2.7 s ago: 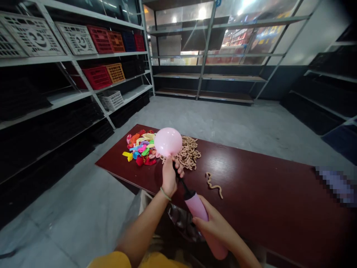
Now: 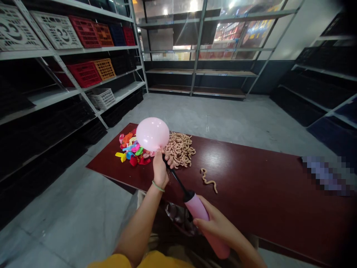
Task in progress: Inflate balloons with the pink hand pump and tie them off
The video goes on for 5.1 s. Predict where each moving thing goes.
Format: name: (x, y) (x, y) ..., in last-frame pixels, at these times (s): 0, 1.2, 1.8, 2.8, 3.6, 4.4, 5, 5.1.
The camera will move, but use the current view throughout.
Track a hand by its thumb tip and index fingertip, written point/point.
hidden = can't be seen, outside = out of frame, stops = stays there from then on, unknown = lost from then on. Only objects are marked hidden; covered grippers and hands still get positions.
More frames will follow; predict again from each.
pink balloon: (152, 134) (170, 138) (162, 132) (171, 128) (195, 140) (198, 142) (214, 154) (223, 159)
pink hand pump: (201, 215) (199, 208) (198, 211) (202, 208) (256, 185) (260, 187) stops
short piece of beige rope: (208, 182) (208, 182) (208, 182) (208, 182) (208, 182) (205, 175) hidden hidden
left hand: (161, 147)/(165, 153) (175, 156)/(179, 162) (165, 148)/(170, 154) (174, 148)/(179, 154) (191, 159)/(191, 167) (194, 162)/(194, 169) (204, 172)/(200, 175) (202, 172)/(201, 174)
right hand: (196, 221)/(187, 198) (190, 206)/(188, 175) (193, 212)/(190, 181) (189, 186)/(186, 182) (229, 174)/(232, 163) (206, 181)/(204, 180) (209, 156)/(203, 156) (204, 156)/(201, 157)

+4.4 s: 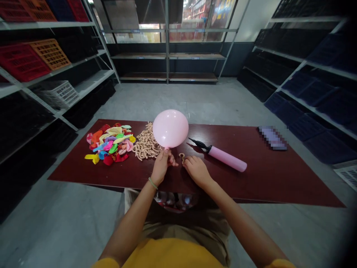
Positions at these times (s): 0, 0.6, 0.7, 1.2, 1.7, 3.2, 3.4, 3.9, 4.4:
pink balloon: (171, 128) (184, 137) (192, 140) (183, 147) (188, 149) (172, 158) (176, 163) (176, 170) (186, 171)
short piece of beige rope: (182, 159) hidden hidden hidden (169, 153) (172, 146) (175, 146) (180, 147) (178, 147)
left hand: (169, 149)/(170, 156) (177, 156)/(175, 160) (176, 156)/(176, 159) (172, 153)/(175, 156) (169, 151)/(171, 153) (170, 150)/(170, 151) (174, 153)/(172, 156) (171, 159)/(167, 163) (174, 166)/(175, 169)
right hand: (184, 163)/(183, 163) (178, 140)/(174, 141) (174, 141)/(173, 143) (173, 149)/(169, 147) (176, 154)/(170, 155) (181, 145)/(176, 147) (182, 144)/(177, 144) (180, 146)/(177, 142) (177, 144)/(175, 147)

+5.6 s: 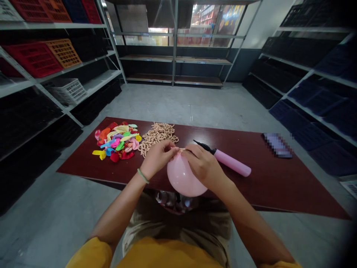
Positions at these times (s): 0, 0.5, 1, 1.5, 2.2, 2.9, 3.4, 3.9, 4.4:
pink balloon: (187, 174) (185, 161) (181, 154) (175, 150) (179, 159) (180, 160) (189, 168) (186, 162) (189, 161)
left hand: (179, 149)/(175, 153) (178, 146)/(174, 151) (177, 147)/(176, 150) (182, 161)/(184, 161) (178, 147)/(173, 149) (178, 145)/(180, 142) (178, 143)/(178, 148) (179, 144)/(179, 147) (186, 151)/(185, 154)
right hand: (187, 157)/(183, 158) (180, 153)/(180, 153) (181, 155)/(181, 152) (188, 147)/(187, 148) (184, 149)/(179, 149) (184, 146)/(179, 147) (190, 144)/(185, 142) (185, 149)/(184, 145) (182, 144)/(179, 147)

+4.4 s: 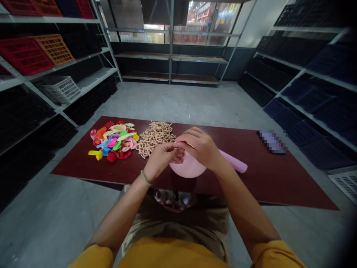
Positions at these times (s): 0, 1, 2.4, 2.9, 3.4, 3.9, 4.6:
pink balloon: (188, 159) (186, 160) (187, 157) (185, 160) (182, 159) (187, 160) (183, 167)
left hand: (185, 149)/(184, 152) (177, 144)/(176, 146) (178, 146)/(176, 142) (170, 141)/(170, 136) (175, 147)/(176, 143) (177, 143)/(177, 144) (179, 144)/(179, 148)
right hand: (181, 142)/(177, 145) (189, 146)/(187, 148) (183, 147)/(183, 149) (188, 146)/(183, 145) (188, 144)/(179, 142) (190, 140)/(183, 137) (187, 141)/(181, 138)

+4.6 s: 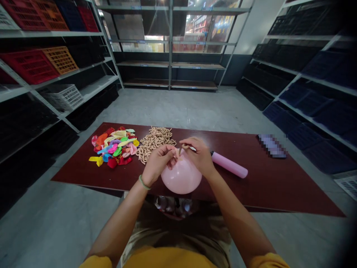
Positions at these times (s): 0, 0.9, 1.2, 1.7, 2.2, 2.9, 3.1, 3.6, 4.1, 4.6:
left hand: (178, 150)/(178, 154) (182, 152)/(181, 156) (180, 150)/(176, 151) (178, 150)/(176, 151) (179, 153)/(176, 154) (179, 150)/(177, 151) (180, 149)/(176, 150) (177, 148)/(175, 149) (178, 149)/(175, 151) (174, 147)/(170, 149)
right hand: (185, 147)/(180, 144) (179, 143)/(175, 138) (187, 150)/(185, 151) (182, 149)/(180, 151) (179, 153)/(179, 156) (182, 149)/(181, 151) (182, 148)/(180, 150) (182, 151)/(179, 151) (184, 152)/(183, 154) (186, 161)/(183, 159)

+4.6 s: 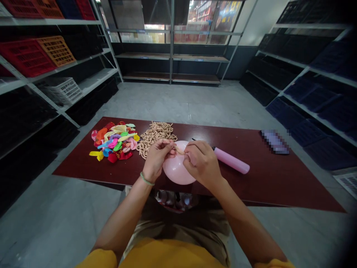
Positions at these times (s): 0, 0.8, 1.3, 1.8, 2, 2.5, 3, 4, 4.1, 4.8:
pink balloon: (180, 164) (181, 165) (182, 166) (174, 111) (186, 116) (188, 107) (169, 111) hidden hidden hidden
short piece of beige rope: (180, 151) (179, 151) (179, 154) (153, 126) (167, 136) (174, 119) hidden hidden hidden hidden
left hand: (175, 142)/(172, 144) (176, 144)/(173, 146) (179, 145)/(176, 147) (155, 123)/(151, 125) (168, 134)/(165, 136) (175, 116)/(173, 119) (173, 115)/(170, 110) (127, 137)/(128, 136) (128, 134)/(129, 135) (166, 144)/(166, 143)
right hand: (187, 156)/(185, 154) (185, 154)/(184, 155) (181, 151)/(181, 153) (194, 142)/(205, 124) (187, 136)/(193, 125) (181, 123)/(192, 117) (184, 132)/(185, 129) (151, 151)/(145, 150) (153, 150)/(148, 149) (180, 146)/(179, 147)

